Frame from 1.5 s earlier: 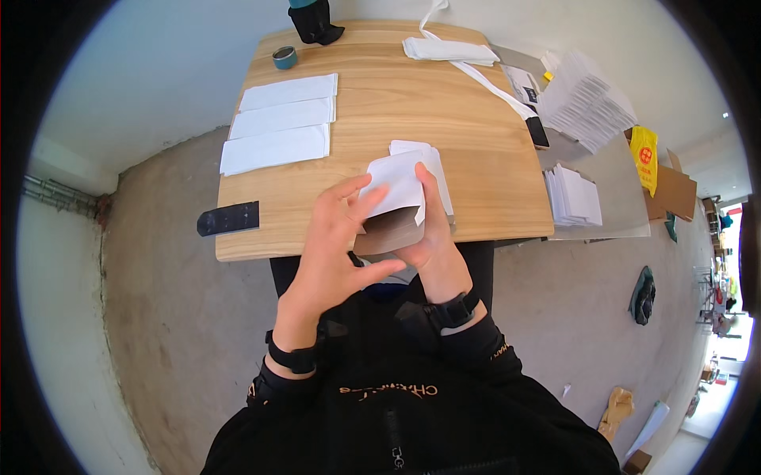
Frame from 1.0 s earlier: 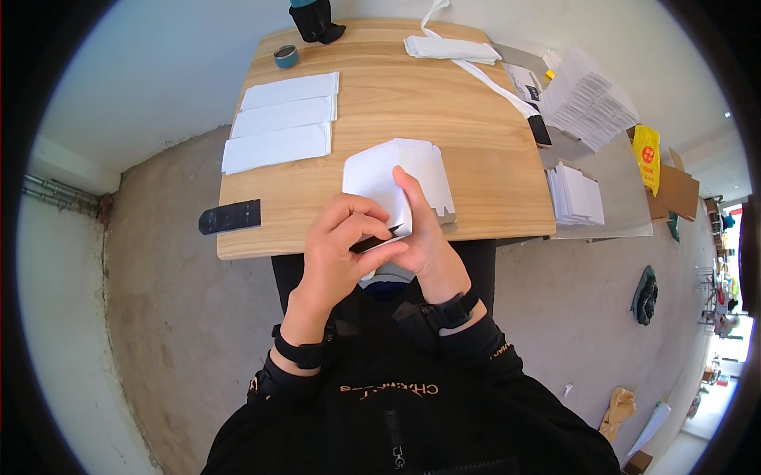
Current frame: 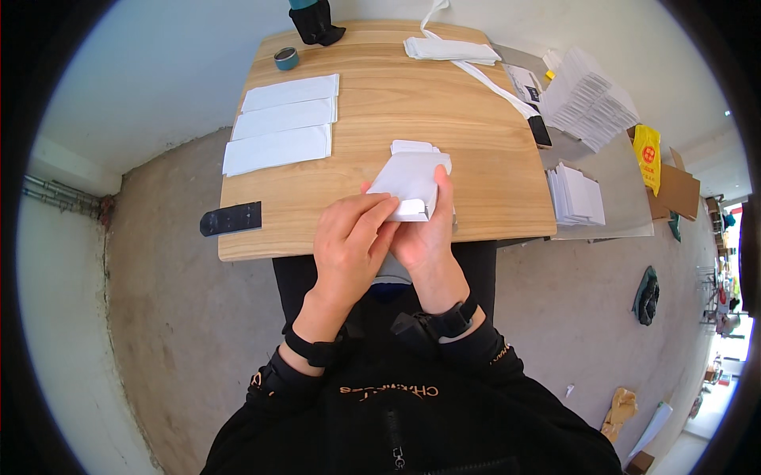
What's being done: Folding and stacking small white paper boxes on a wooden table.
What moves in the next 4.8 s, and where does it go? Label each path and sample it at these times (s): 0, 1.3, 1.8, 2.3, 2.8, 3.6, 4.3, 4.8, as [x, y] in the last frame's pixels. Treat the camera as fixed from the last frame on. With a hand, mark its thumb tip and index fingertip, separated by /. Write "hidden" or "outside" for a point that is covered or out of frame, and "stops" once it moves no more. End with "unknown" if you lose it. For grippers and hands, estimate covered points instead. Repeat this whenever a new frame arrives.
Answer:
small white paper box: [407, 185] [419, 180] [417, 178] [422, 175] [416, 179] [376, 194] [391, 185] [409, 171]
left hand: [392, 222]/[392, 200] [374, 219]/[374, 206] [374, 221]/[377, 211] [373, 219]/[373, 209] [378, 222]/[370, 202] [390, 238]/[384, 213] [399, 245]/[404, 217] [400, 247]/[392, 217]
right hand: [447, 168]/[398, 159] [458, 163]/[406, 155] [460, 161]/[405, 154] [462, 160]/[407, 153] [451, 158]/[397, 158] [402, 170]/[363, 182] [430, 163]/[372, 161] [395, 180]/[405, 160]

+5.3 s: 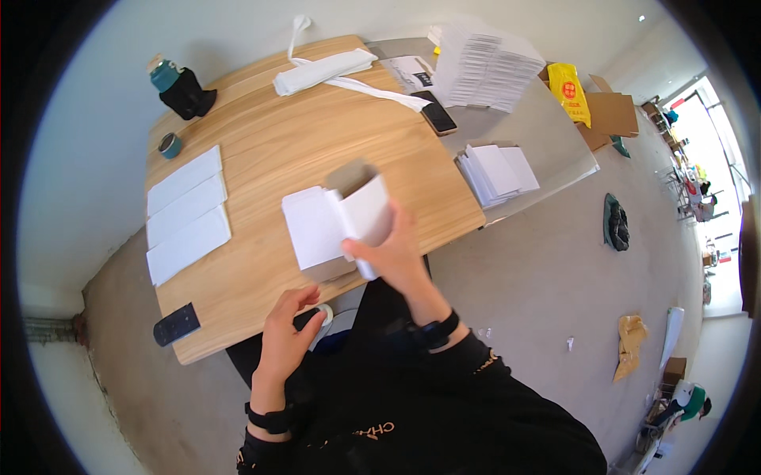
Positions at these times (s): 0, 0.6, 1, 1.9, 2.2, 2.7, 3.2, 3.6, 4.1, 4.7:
small white paper box: [365, 214] [525, 170] stops
small white paper box: [314, 230] [314, 230] [314, 230] [310, 233] [305, 232] [277, 285] [270, 311] [283, 303] [277, 300] [279, 290]
left hand: [319, 316]/[313, 287] [300, 307]/[294, 290] [304, 306]/[298, 287] [327, 281]/[309, 253] [318, 273]/[293, 245] [279, 292]/[285, 272] [302, 324]/[292, 278] [297, 307]/[274, 281] [284, 316]/[270, 280] [294, 308]/[281, 294]
right hand: [346, 244]/[392, 197] [514, 174]/[540, 165] [516, 165]/[536, 163] [338, 237]/[350, 218] [343, 231]/[357, 216] [331, 242]/[293, 225] [361, 285]/[273, 229] [342, 270]/[274, 234] [287, 289]/[279, 245] [267, 293]/[284, 247]

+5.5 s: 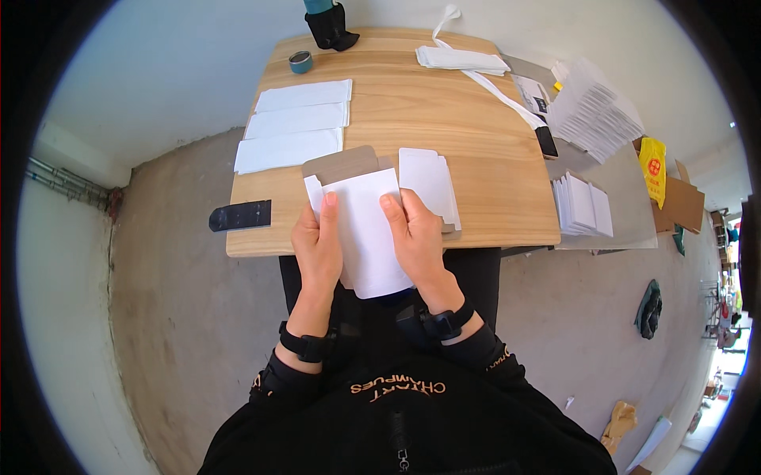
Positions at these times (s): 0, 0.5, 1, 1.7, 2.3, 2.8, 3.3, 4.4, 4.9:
small white paper box: [363, 226] [399, 204] [422, 199] [414, 206] [402, 200] [387, 206] [399, 203] [418, 197] [425, 197]
left hand: [327, 195]/[337, 193] [371, 213]/[370, 226] [411, 262]/[399, 213] [383, 258]/[383, 215] [403, 258]/[387, 202] [394, 245]/[377, 198] [397, 249]/[394, 222] [396, 235]/[405, 216] [405, 236]/[416, 220]
right hand: [385, 195]/[396, 216] [425, 181]/[427, 186] [451, 174]/[408, 170] [455, 173]/[393, 174] [421, 178]/[391, 178] [414, 179]/[374, 182] [438, 179]/[389, 179] [458, 183]/[411, 173] [469, 182]/[416, 169]

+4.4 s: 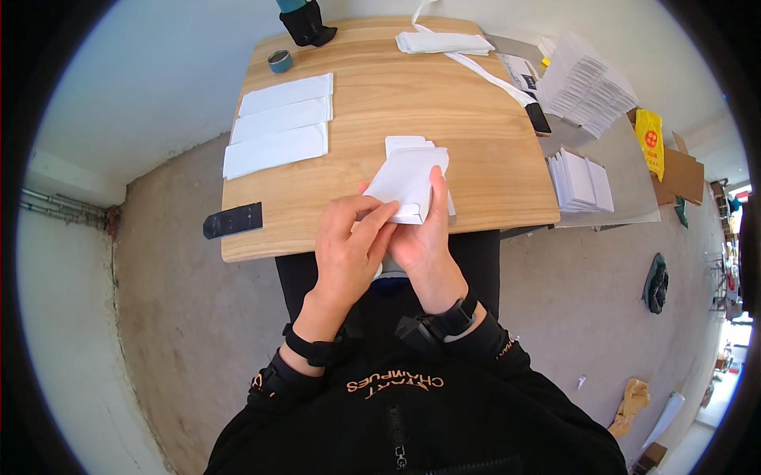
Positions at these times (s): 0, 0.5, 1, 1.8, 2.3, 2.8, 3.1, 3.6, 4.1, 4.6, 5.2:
small white paper box: [404, 185] [411, 184] [411, 179] [406, 181] [387, 190] [382, 170] [508, 169] [581, 179] stops
left hand: [385, 226]/[392, 206] [393, 226]/[402, 210] [394, 225]/[398, 213] [365, 217]/[359, 205] [385, 225]/[374, 215] [399, 233]/[387, 219] [378, 228]/[375, 220] [364, 226]/[363, 223] [368, 231]/[365, 226] [356, 237]/[352, 232] [352, 237]/[349, 230]
right hand: [445, 167]/[396, 161] [456, 165]/[400, 156] [456, 165]/[400, 153] [448, 161]/[390, 154] [424, 163]/[375, 166] [407, 171]/[382, 171] [487, 192]/[525, 162] [567, 184]/[597, 178] [574, 174]/[570, 157] [524, 285]/[518, 279] [464, 331]/[455, 328]

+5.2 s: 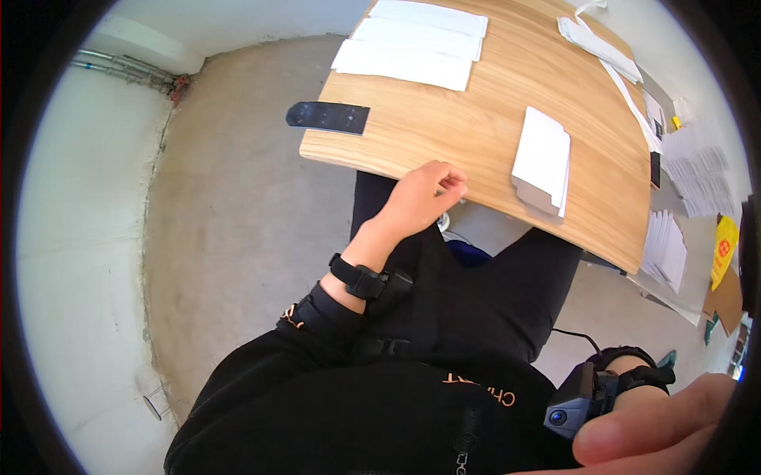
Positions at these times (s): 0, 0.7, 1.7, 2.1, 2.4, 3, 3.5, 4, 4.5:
left hand: [462, 190]/[459, 181] [461, 194]/[456, 184] [463, 195]/[458, 186] [462, 194]/[458, 185] [459, 194]/[455, 186] [463, 194]/[458, 185] [464, 194]/[461, 185] [493, 183]/[490, 169] [524, 190]/[516, 165]
right hand: [589, 365]/[593, 362] [528, 379]/[526, 375] [460, 357]/[454, 352] [472, 348]/[468, 342] [414, 350]/[403, 344] [407, 356]/[401, 348] [440, 354]/[438, 349] [550, 181]/[559, 170] [546, 186]/[564, 174]

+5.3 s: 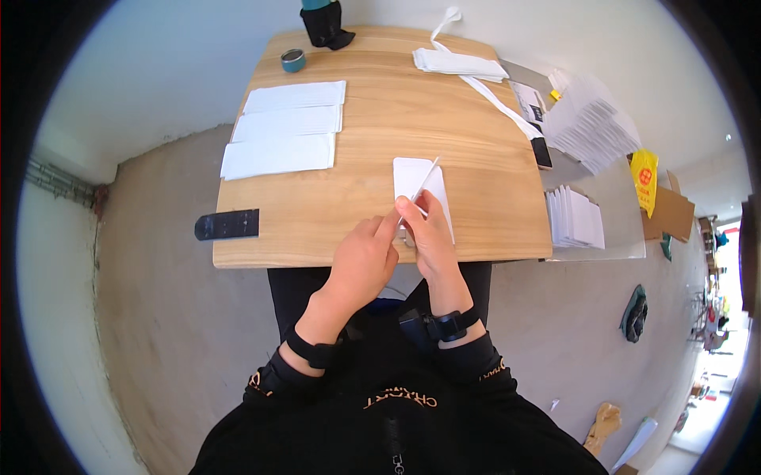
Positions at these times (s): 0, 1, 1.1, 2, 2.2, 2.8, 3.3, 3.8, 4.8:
small white paper box: [417, 194] [392, 204] [387, 207] [369, 220] [387, 236] [402, 214] [421, 217] [424, 226] [384, 237]
left hand: [385, 245]/[396, 210] [378, 235]/[374, 199] [372, 228]/[372, 202] [343, 210]/[347, 220] [352, 213]/[362, 216] [378, 233]/[348, 199] [397, 251]/[382, 209] [388, 264]/[384, 219] [393, 258]/[386, 217]
right hand: [398, 200]/[412, 188] [368, 241]/[408, 188] [362, 247]/[405, 190] [395, 208]/[399, 226] [409, 201]/[413, 233] [433, 194]/[415, 204] [457, 196]/[405, 184] [456, 192]/[402, 185] [400, 203]/[368, 206]

